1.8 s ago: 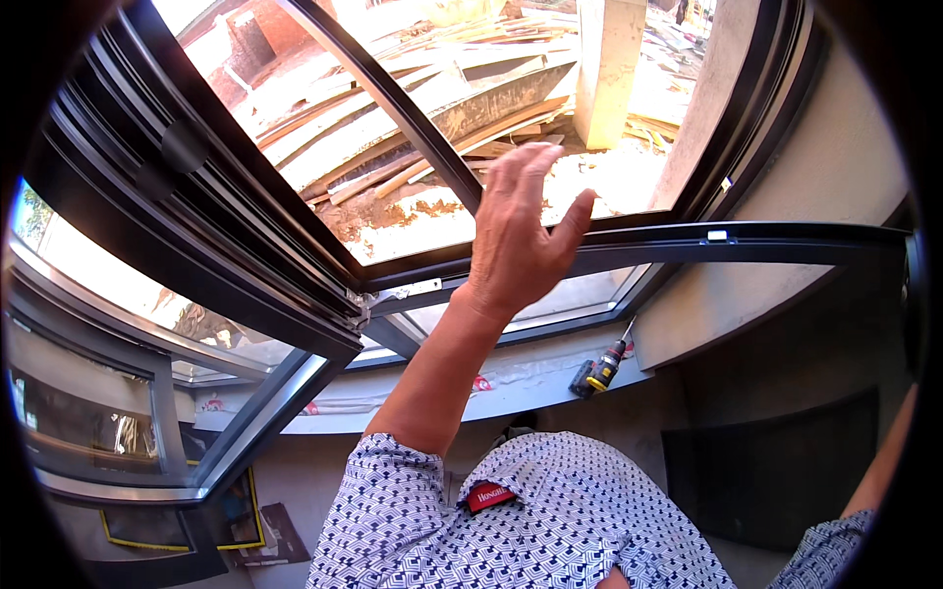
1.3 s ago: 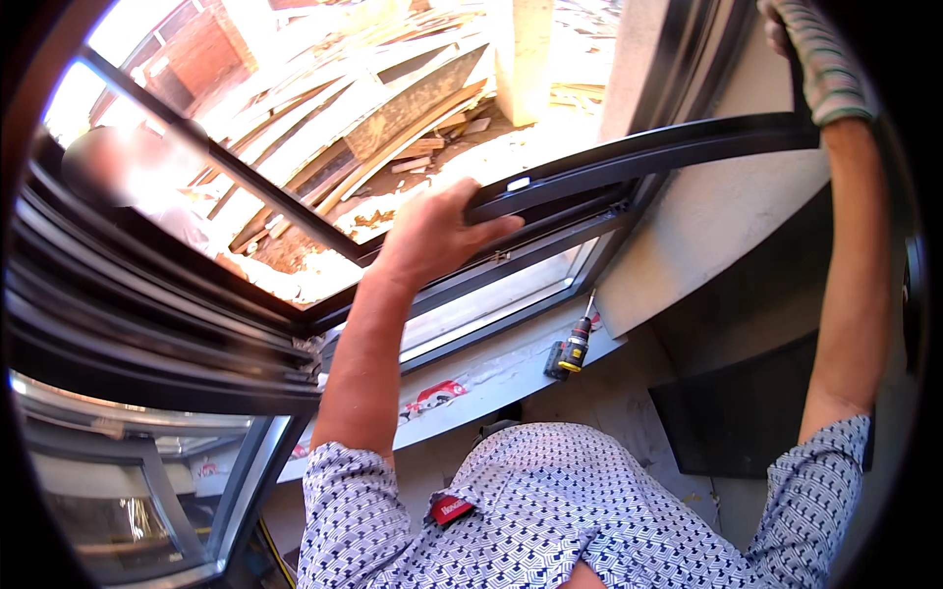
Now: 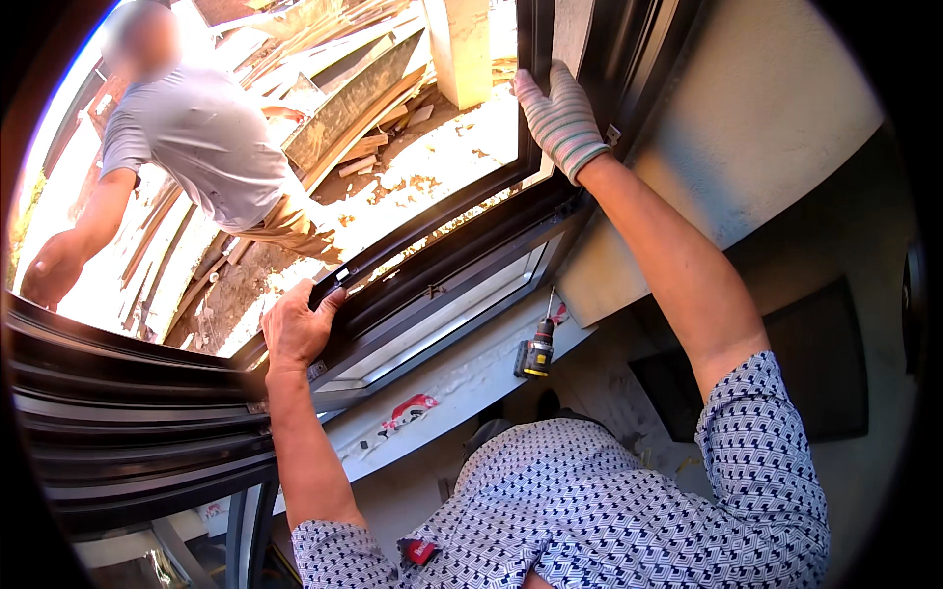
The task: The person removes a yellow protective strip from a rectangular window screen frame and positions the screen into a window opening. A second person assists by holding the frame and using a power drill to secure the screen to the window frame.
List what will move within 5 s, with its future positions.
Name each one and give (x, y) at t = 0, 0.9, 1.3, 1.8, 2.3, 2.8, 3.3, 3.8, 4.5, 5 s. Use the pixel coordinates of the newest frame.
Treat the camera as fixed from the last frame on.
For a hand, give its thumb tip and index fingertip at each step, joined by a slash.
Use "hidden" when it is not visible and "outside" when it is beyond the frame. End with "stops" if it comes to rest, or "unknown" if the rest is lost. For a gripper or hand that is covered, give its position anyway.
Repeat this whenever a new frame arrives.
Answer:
black rectangular window screen frame: (376, 256) (370, 266) (376, 257) (389, 255) (392, 260) (390, 258) (388, 258) (385, 262) (399, 256) (390, 261)
left hand: (345, 290)/(318, 295) (351, 290)/(326, 299) (347, 283)/(323, 295) (362, 279)/(341, 286) (367, 277)/(343, 291) (353, 283)/(336, 292) (343, 284)/(325, 292) (362, 279)/(337, 292) (372, 274)/(349, 289) (366, 277)/(339, 298)
right hand: (515, 72)/(530, 67) (527, 119)/(561, 108) (434, 208)/(449, 191) (456, 196)/(492, 194) (459, 191)/(492, 192) (450, 203)/(481, 202) (448, 204)/(476, 206) (463, 200)/(491, 202) (474, 187)/(495, 191) (464, 200)/(479, 200)

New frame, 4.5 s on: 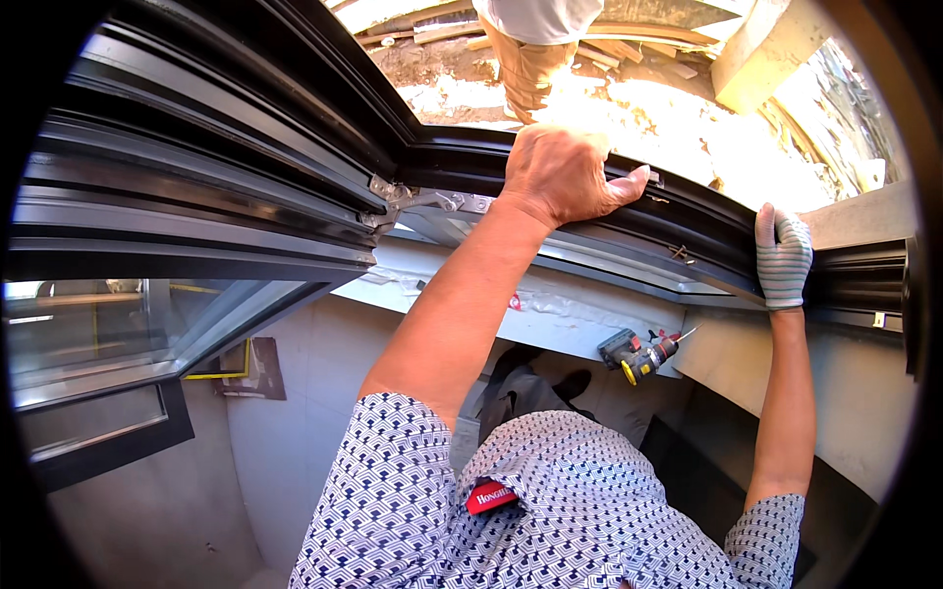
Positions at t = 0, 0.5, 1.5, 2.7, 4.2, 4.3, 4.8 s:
black rectangular window screen frame: (663, 183) (657, 180) (646, 165) (646, 170) (653, 179) (652, 177) (645, 176)
left hand: (643, 176)/(597, 161) (630, 171)/(580, 159) (577, 142)/(552, 136) (593, 150)/(558, 143) (618, 168)/(572, 161) (620, 169)/(570, 164) (628, 175)/(580, 162)
right hand: (762, 205)/(766, 224) (749, 206)/(752, 216) (742, 193)/(743, 210) (739, 196)/(739, 211) (748, 198)/(757, 227) (748, 197)/(756, 227) (732, 211)/(742, 204)

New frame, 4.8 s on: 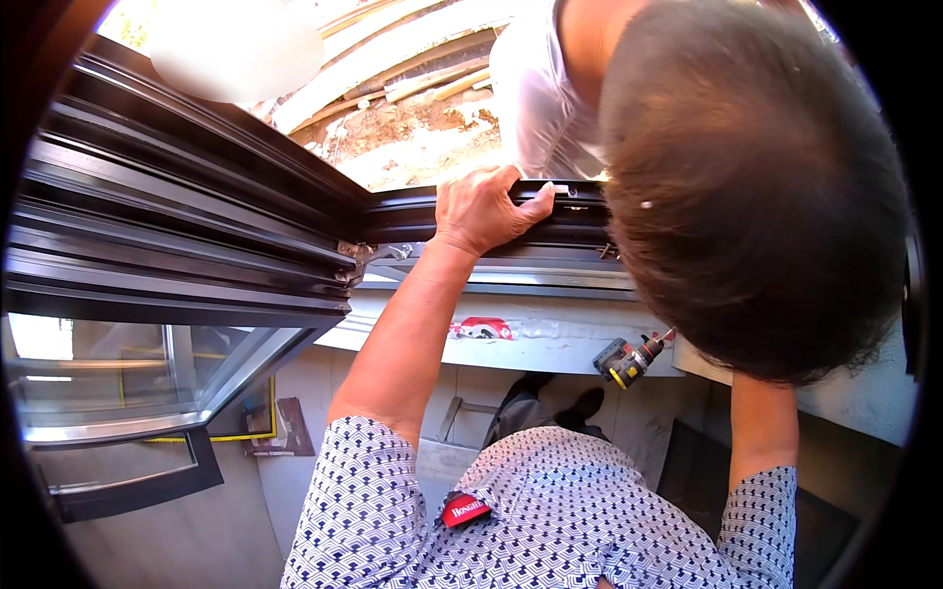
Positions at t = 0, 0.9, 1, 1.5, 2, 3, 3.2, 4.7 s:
black rectangular window screen frame: (575, 190) (602, 189) (606, 189) (622, 189) (583, 192) (580, 192) (576, 189) (564, 182)
left hand: (551, 195)/(509, 195) (538, 196)/(519, 169) (527, 200)/(508, 175) (520, 194)/(506, 171) (529, 186)/(505, 182) (524, 186)/(497, 184) (524, 186)/(498, 185) (513, 178)/(485, 177)
right hand: (674, 197)/(684, 187) (686, 204)/(694, 187) (679, 204)/(687, 188) (671, 180)/(684, 195) (677, 182)/(692, 204) (676, 180)/(688, 199) (676, 181)/(687, 198) (664, 174)/(671, 188)

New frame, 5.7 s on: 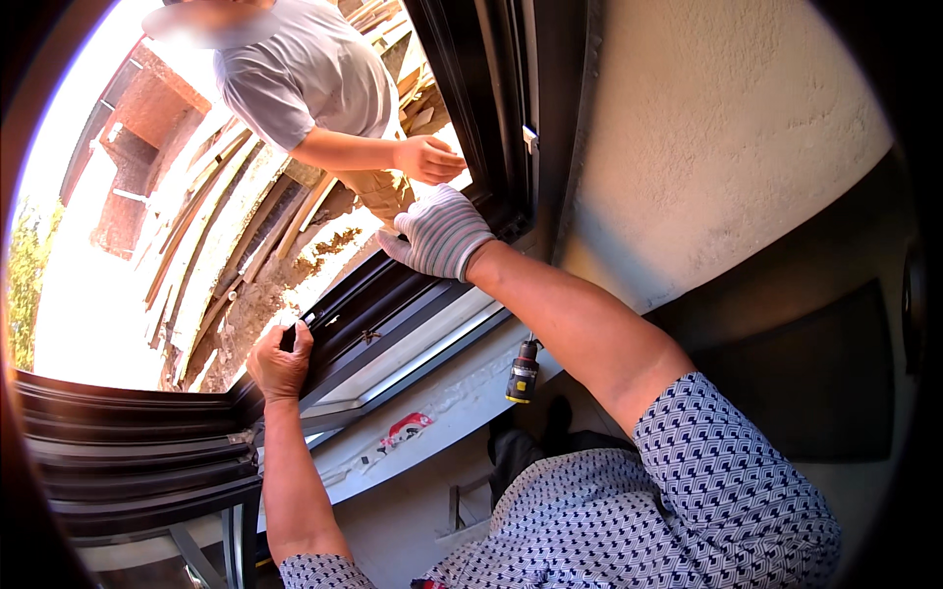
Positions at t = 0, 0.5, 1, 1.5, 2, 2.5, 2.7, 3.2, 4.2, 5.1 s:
black rectangular window screen frame: (329, 302) (330, 301) (331, 303) (331, 305) (331, 305) (332, 304) (333, 302) (333, 302) (342, 297) (362, 288)
left hand: (302, 322)/(290, 334) (302, 321)/(290, 332) (306, 323)/(292, 334) (307, 325)/(294, 336) (308, 324)/(294, 335) (307, 325)/(293, 335) (308, 325)/(294, 334) (313, 319)/(300, 332) (320, 316)/(307, 329) (329, 316)/(317, 335)
right hand: (383, 237)/(416, 233) (383, 236)/(418, 235) (389, 238)/(419, 234) (387, 239)/(416, 235) (387, 237)/(417, 237) (386, 238)/(418, 237) (387, 239)/(419, 237) (392, 233)/(426, 232) (404, 220)/(439, 222) (423, 210)/(449, 211)

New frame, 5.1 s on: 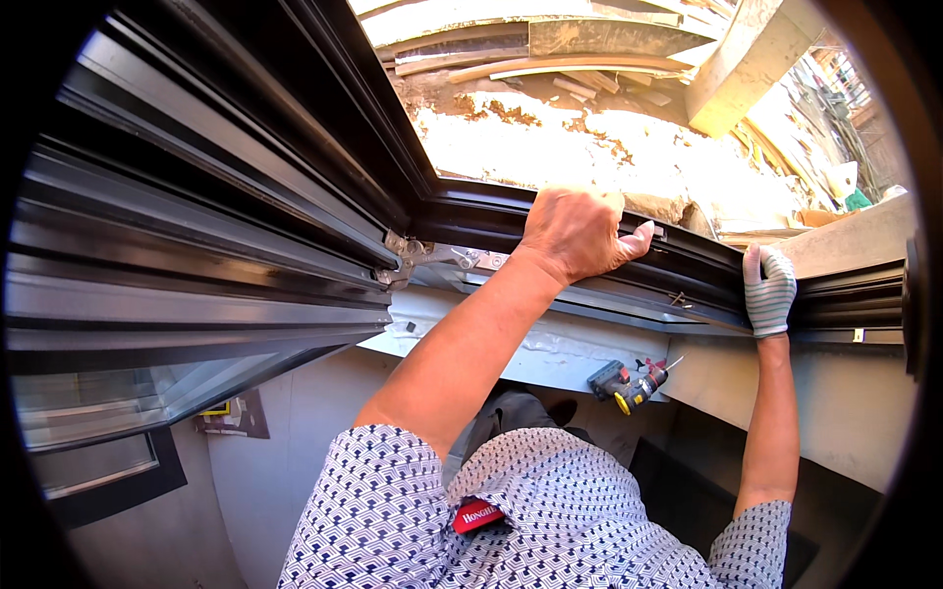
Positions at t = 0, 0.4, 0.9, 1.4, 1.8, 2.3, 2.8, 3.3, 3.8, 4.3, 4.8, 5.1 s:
left hand: (645, 232)/(597, 225) (652, 234)/(608, 216) (651, 235)/(601, 219) (643, 231)/(593, 218) (641, 228)/(590, 221) (623, 220)/(589, 208) (617, 221)/(585, 202) (620, 222)/(586, 197) (626, 223)/(591, 201) (628, 224)/(593, 202) stops
right hand: (752, 245)/(754, 260) (753, 244)/(757, 265) (751, 245)/(756, 264) (748, 242)/(755, 265) (744, 246)/(747, 258) (742, 241)/(749, 262) (734, 241)/(740, 254) stops

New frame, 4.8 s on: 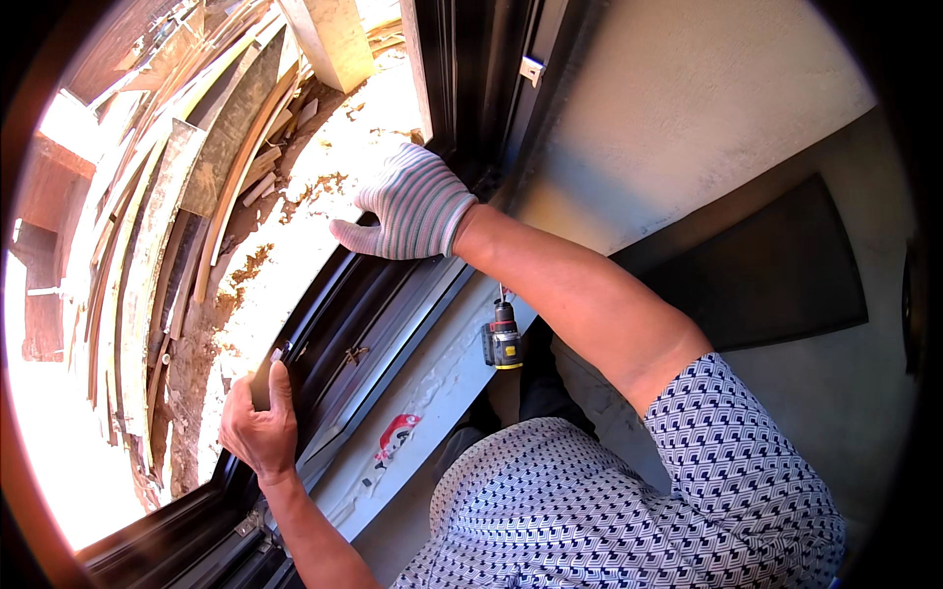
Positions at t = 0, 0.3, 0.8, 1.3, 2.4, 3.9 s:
black rectangular window screen frame: (296, 325) (296, 325) (297, 325) (298, 325) (312, 314) (310, 315)
left hand: (279, 364)/(261, 378) (280, 363)/(261, 380) (281, 363)/(262, 382) (281, 363)/(262, 382) (298, 353)/(274, 377) (297, 350)/(267, 380)
right hand: (339, 230)/(379, 205) (336, 235)/(372, 206) (338, 233)/(374, 205) (337, 232)/(373, 203) (363, 198)/(396, 192) (365, 201)/(390, 196)

